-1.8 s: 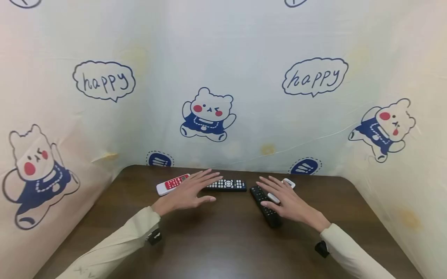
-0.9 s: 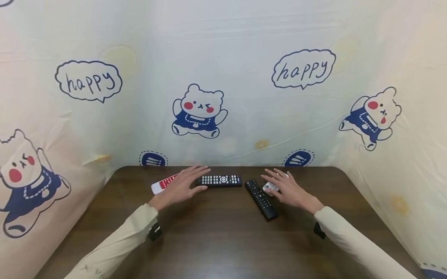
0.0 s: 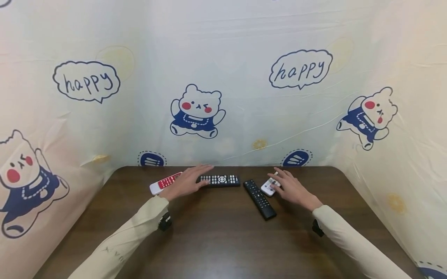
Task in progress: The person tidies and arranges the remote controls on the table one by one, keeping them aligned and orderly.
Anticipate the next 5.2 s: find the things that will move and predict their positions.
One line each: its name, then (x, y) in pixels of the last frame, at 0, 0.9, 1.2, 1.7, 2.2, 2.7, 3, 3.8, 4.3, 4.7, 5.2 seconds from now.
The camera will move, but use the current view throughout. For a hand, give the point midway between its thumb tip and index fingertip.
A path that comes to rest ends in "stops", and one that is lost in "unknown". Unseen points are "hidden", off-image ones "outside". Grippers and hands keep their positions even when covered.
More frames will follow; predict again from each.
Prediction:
slim black remote with dark buttons: (260, 199) (260, 199) (260, 199) (259, 199) (257, 198) (254, 198) (255, 200) (256, 213) (256, 218) (253, 211) (251, 208)
black remote with white buttons: (217, 181) (217, 181) (218, 182) (211, 181) stops
right hand: (264, 181) (254, 188) (249, 188) (248, 190) (249, 193) (249, 189) (251, 191) (251, 202) (252, 207) (250, 201) (248, 198)

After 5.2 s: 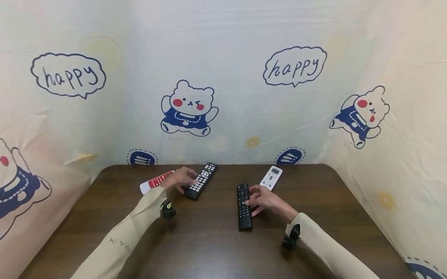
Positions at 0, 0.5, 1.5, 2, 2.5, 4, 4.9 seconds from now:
right hand: (241, 196) (242, 201) (243, 200) (245, 193) (253, 181) (268, 169) (270, 174)

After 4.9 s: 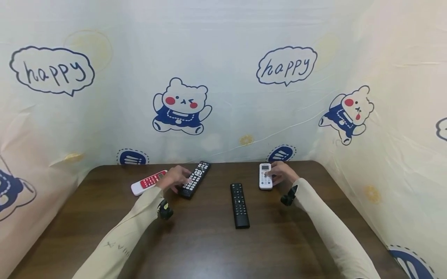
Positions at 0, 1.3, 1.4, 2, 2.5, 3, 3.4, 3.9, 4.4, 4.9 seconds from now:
small white remote with screen: (265, 176) (267, 175) (267, 175) (268, 179) (266, 180) (261, 180) (260, 185) (257, 189) (256, 193) (256, 197)
right hand: (262, 171) (264, 170) (264, 170) (264, 172) (262, 173) (257, 173) (255, 176) (253, 180) (252, 185) (251, 189)

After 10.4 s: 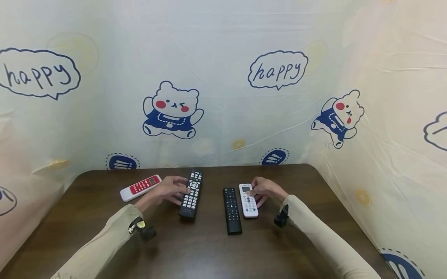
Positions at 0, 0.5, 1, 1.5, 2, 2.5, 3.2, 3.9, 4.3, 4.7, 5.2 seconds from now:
black remote with white buttons: (191, 194) (201, 202) (209, 207) (211, 209) stops
left hand: (181, 187) (191, 194) (200, 199) (201, 203) (200, 203) (200, 203) (199, 201) (190, 185) (182, 182) (174, 177) (165, 173)

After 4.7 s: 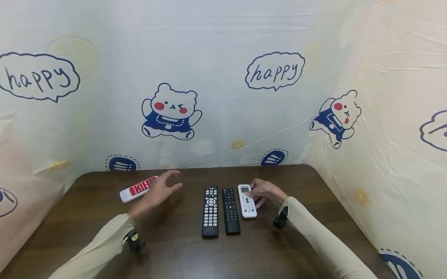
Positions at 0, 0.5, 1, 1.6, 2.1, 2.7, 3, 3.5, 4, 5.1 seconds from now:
red and white remote: (140, 189) (140, 189) (140, 189) (142, 189) (143, 191) (143, 194) (143, 194) (145, 196) (150, 197) (166, 195)
left hand: (173, 178) (164, 174) (152, 172) (141, 180) (135, 188) (135, 190) (135, 190) (137, 191) (137, 194) (155, 187)

